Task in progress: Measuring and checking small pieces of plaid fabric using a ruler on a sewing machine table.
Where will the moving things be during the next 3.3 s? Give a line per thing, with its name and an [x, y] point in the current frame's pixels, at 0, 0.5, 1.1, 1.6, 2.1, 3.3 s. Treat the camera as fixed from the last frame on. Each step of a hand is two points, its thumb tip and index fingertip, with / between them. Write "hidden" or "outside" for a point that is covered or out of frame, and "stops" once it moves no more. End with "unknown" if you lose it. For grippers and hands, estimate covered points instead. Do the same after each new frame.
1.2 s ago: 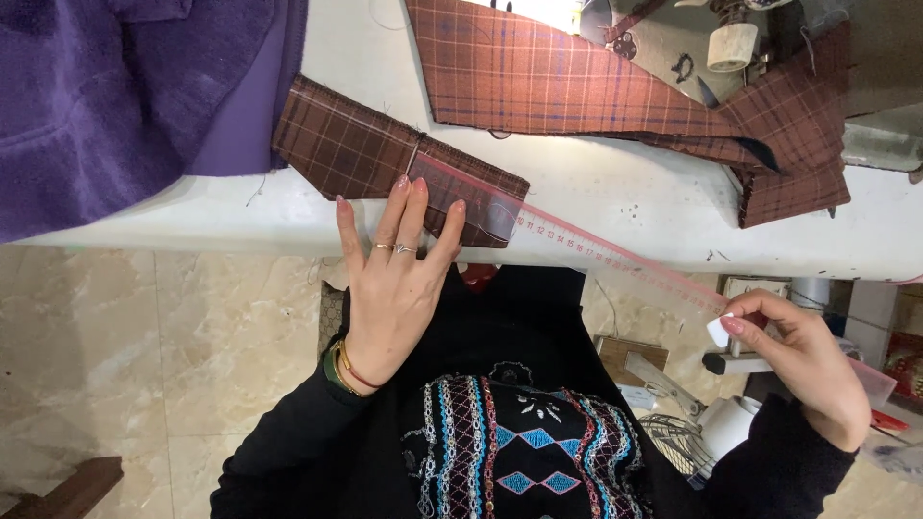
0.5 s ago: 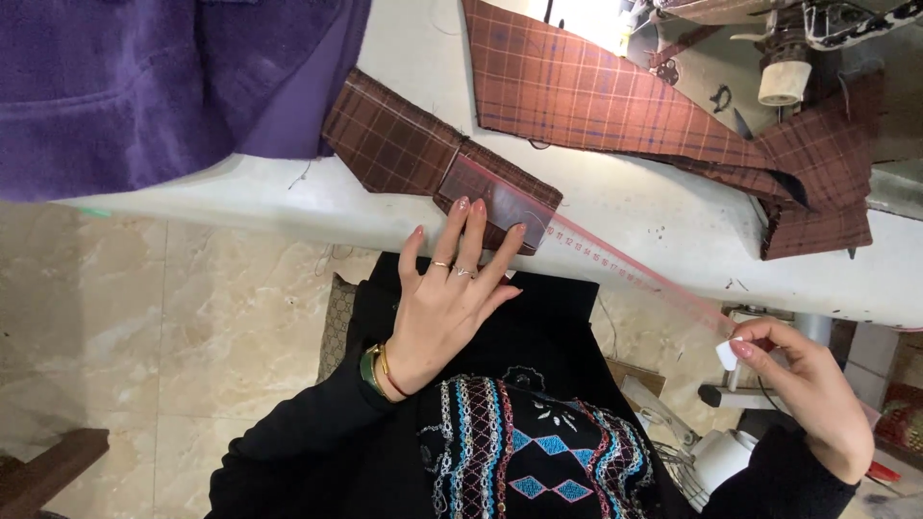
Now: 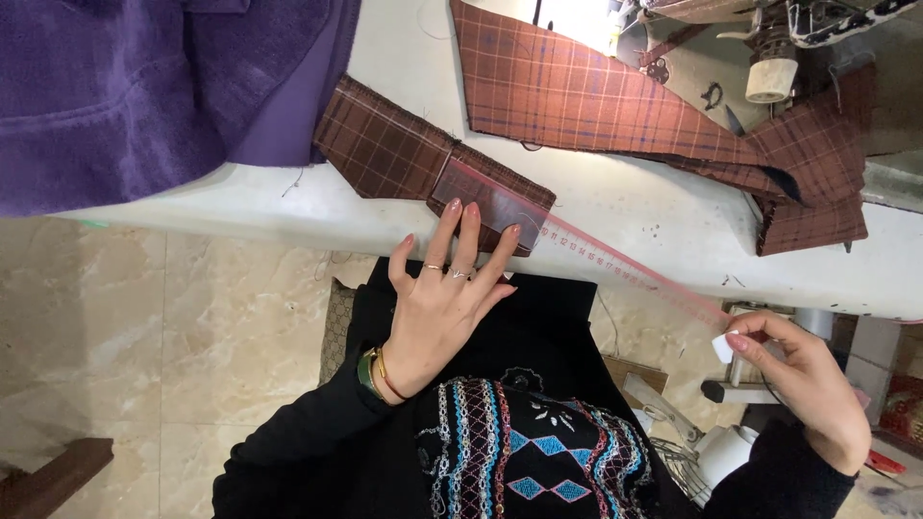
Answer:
clear ruler with red markings: [653, 300] [652, 289] [475, 195] [599, 248] [666, 300] outside
white tailor's chalk: [724, 347] [727, 299] hidden hidden [752, 377] [872, 166]
left hand: [514, 281]/[515, 226] [518, 275]/[514, 225] [535, 285]/[510, 234] [532, 283]/[516, 228] [525, 258]/[500, 212] [539, 255]/[518, 196]
right hand: [733, 339]/[726, 343] [738, 291]/[735, 291] [503, 175]/[516, 182] [614, 241]/[635, 256] [761, 372]/[744, 369] [874, 172]/[876, 174]

